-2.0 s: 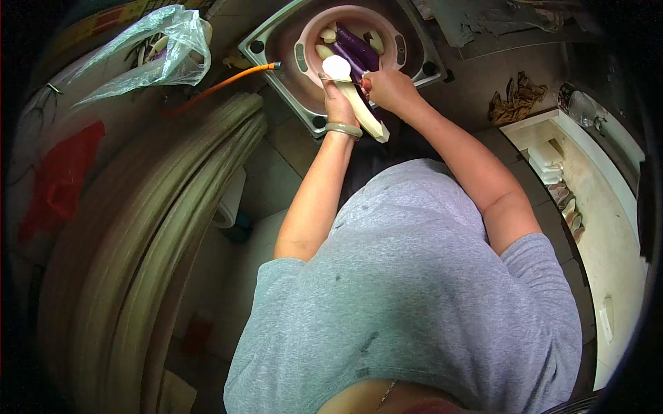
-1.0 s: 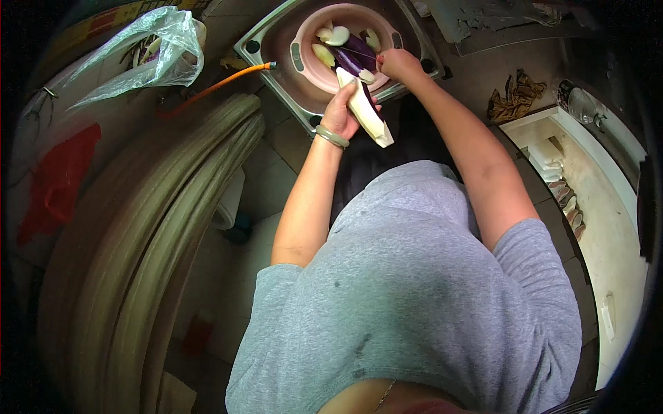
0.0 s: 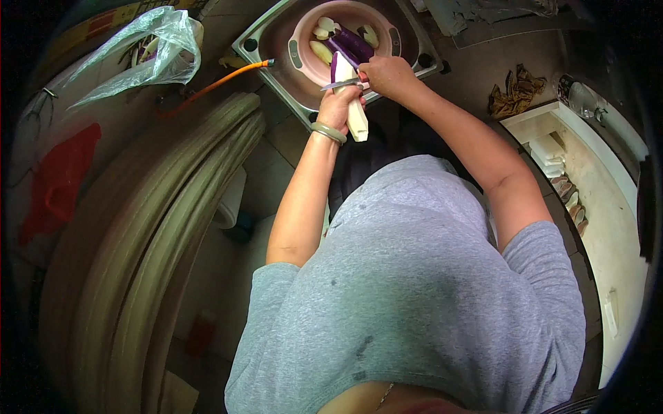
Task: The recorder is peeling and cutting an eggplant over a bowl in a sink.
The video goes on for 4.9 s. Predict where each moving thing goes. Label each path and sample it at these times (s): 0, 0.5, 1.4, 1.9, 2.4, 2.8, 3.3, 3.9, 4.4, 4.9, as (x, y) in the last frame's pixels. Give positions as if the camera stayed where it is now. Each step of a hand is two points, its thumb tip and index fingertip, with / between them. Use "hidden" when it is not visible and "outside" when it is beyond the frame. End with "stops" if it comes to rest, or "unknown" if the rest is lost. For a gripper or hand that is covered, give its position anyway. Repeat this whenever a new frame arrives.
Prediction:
small knife with red handle: (350, 82) (362, 59) (344, 87) (345, 83) (348, 72) (378, 58) (348, 82) (370, 59) (349, 89) (354, 75)
left hand: (358, 88)/(356, 85) (363, 92)/(358, 85) (318, 75)/(349, 75) (318, 78)/(349, 79) (328, 76)/(353, 80) (345, 74)/(356, 79) (360, 89)/(360, 83) (364, 88)/(361, 82) (323, 75)/(349, 76) (334, 76)/(355, 81)
right hand: (365, 79)/(367, 76) (373, 64)/(375, 65) (364, 90)/(366, 88) (361, 85)/(362, 81) (362, 75)/(362, 73) (387, 66)/(390, 65) (365, 79)/(368, 76) (379, 62)/(382, 61) (365, 91)/(365, 88) (371, 77)/(370, 76)

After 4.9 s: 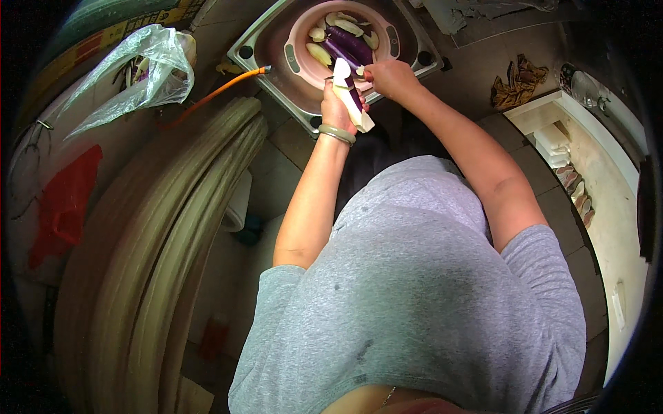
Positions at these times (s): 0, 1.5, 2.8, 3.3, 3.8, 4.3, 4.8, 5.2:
small knife with red handle: (354, 78) (360, 73) (380, 60) (346, 93) (372, 64) (344, 94) (381, 65) (360, 91)
partly peeled eggplant: (351, 98) (356, 94) (349, 93) (347, 85) (350, 91) (344, 87) (346, 90) (345, 84)
left hand: (334, 80)/(356, 84) (370, 95)/(363, 87) (332, 77)/(354, 81) (363, 93)/(360, 86) (350, 80)/(358, 86) (326, 80)/(350, 82) (338, 80)/(353, 82) (362, 96)/(349, 77)
right hand: (371, 78)/(371, 77) (368, 73)/(371, 72) (386, 67)/(383, 65) (366, 87)/(365, 85) (383, 68)/(382, 68) (362, 93)/(359, 88) (390, 70)/(391, 69) (378, 87)/(376, 86)

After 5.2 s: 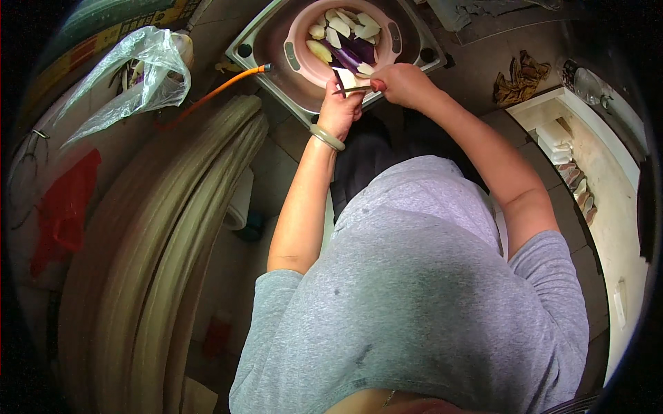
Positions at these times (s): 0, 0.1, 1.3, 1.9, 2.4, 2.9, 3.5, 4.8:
small knife with red handle: (362, 88) (359, 88) (363, 86) (354, 90) (349, 80) (379, 56) (380, 57) (345, 75)
short eggplant with peeled yellowish end: (320, 52) (320, 52) (320, 52) (320, 52) (320, 52) (327, 55) (321, 51) (345, 83)
left hand: (363, 93)/(351, 75) (365, 94)/(348, 72) (312, 72)/(335, 67) (318, 80)/(340, 71) (333, 74)/(335, 66) (334, 59)/(326, 60) (325, 49)/(321, 53) (331, 72)/(352, 70)
right hand: (379, 84)/(378, 84) (378, 87)/(375, 85) (377, 91)/(372, 91) (362, 95)/(364, 96) (356, 94)/(355, 91) (374, 76)/(371, 74) (380, 69)/(375, 67) (360, 79)/(361, 75)

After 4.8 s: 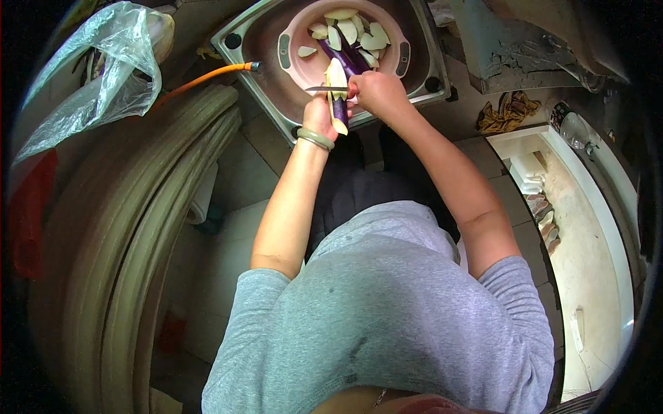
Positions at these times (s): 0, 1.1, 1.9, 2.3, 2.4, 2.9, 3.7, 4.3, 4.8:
small knife with red handle: (339, 89) (348, 79) (365, 65) (355, 88) (349, 92) (360, 76) (354, 90) (354, 85) (371, 66)
left hand: (324, 83)/(348, 84) (317, 78)/(341, 86) (328, 79)/(347, 83) (357, 99)/(360, 90) (361, 101)/(363, 91) (360, 101)/(358, 89) (315, 82)/(339, 88) (324, 82)/(343, 87) (327, 78)/(346, 82)
right hand: (354, 96)/(357, 92) (359, 87)/(360, 86) (377, 74)/(374, 72) (367, 90)/(372, 90) (367, 92)/(370, 91) (367, 78)/(369, 78) (366, 94)/(363, 90) (370, 89)/(367, 86) (379, 76)/(376, 73)

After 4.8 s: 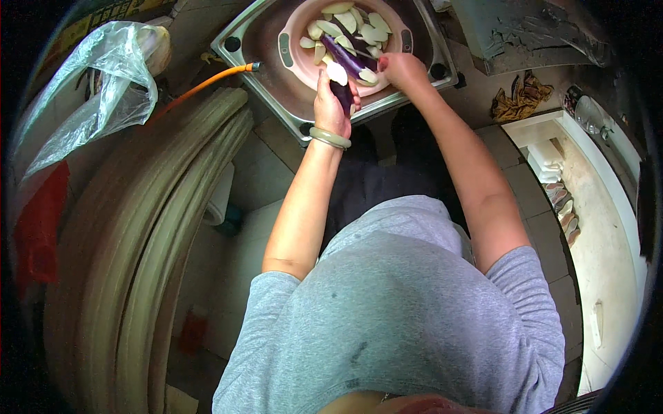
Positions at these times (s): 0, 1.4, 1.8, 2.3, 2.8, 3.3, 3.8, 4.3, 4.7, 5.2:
small knife with red handle: (373, 58) (345, 80) (391, 52) (342, 88) (343, 87) (349, 70) (372, 69) (344, 88) stops
short eggplant with peeled yellowish end: (341, 90) (350, 82) (340, 90) (335, 80) (335, 77) (335, 75) (326, 70) (326, 78) (330, 80) (336, 83)
left hand: (327, 73)/(347, 75) (366, 101)/(364, 80) (332, 78)/(345, 81) (317, 73)/(345, 83) (318, 75)/(342, 81) (321, 70)/(340, 85) (305, 64)/(333, 61) (300, 68)/(329, 63) (307, 70)/(336, 68) (310, 73)/(344, 72)
right hand: (382, 67)/(379, 64) (370, 75)/(368, 73) (401, 61)/(399, 58) (364, 93)/(363, 89) (363, 90)/(364, 84) (365, 76)/(366, 73) (378, 73)/(381, 65) (356, 104)/(356, 87) (355, 103)/(360, 90) (352, 98)/(357, 88)

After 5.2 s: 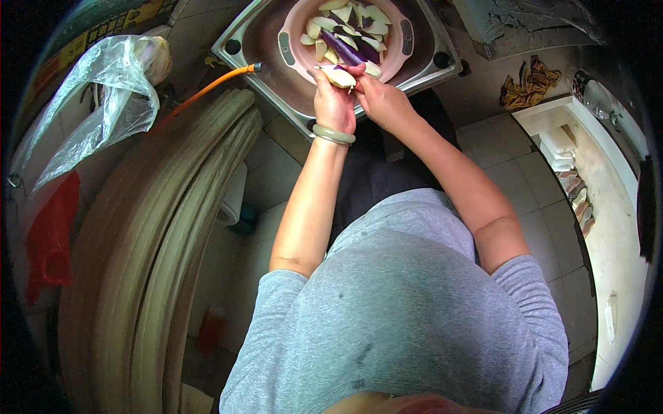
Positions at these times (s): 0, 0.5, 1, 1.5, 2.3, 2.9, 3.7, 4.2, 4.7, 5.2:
small knife with red handle: (350, 86) (376, 39) (363, 54) (382, 77) (342, 76) (351, 58) (365, 58) (346, 72) (371, 44) (346, 83)
long purple eggplant with peeled strips: (348, 53) (348, 53) (344, 56) (346, 78) (342, 107) (341, 104) (337, 105) (342, 107) (342, 108) (340, 97)
left hand: (312, 69)/(347, 67) (326, 57)/(305, 46) (339, 59)/(343, 58) (326, 49)/(340, 48) (355, 79)/(348, 67) (356, 79)/(346, 69) (346, 82)/(349, 80) (357, 86)/(356, 80) (350, 83)/(355, 81) (357, 88)/(355, 81)
right hand: (356, 92)/(361, 81) (370, 58)/(373, 46) (363, 70)/(366, 58) (376, 99)/(372, 91) (360, 71)/(357, 69) (364, 59)/(362, 57) (378, 61)/(372, 60) (363, 68)/(361, 66) (386, 50)/(384, 49) (363, 83)/(363, 79)

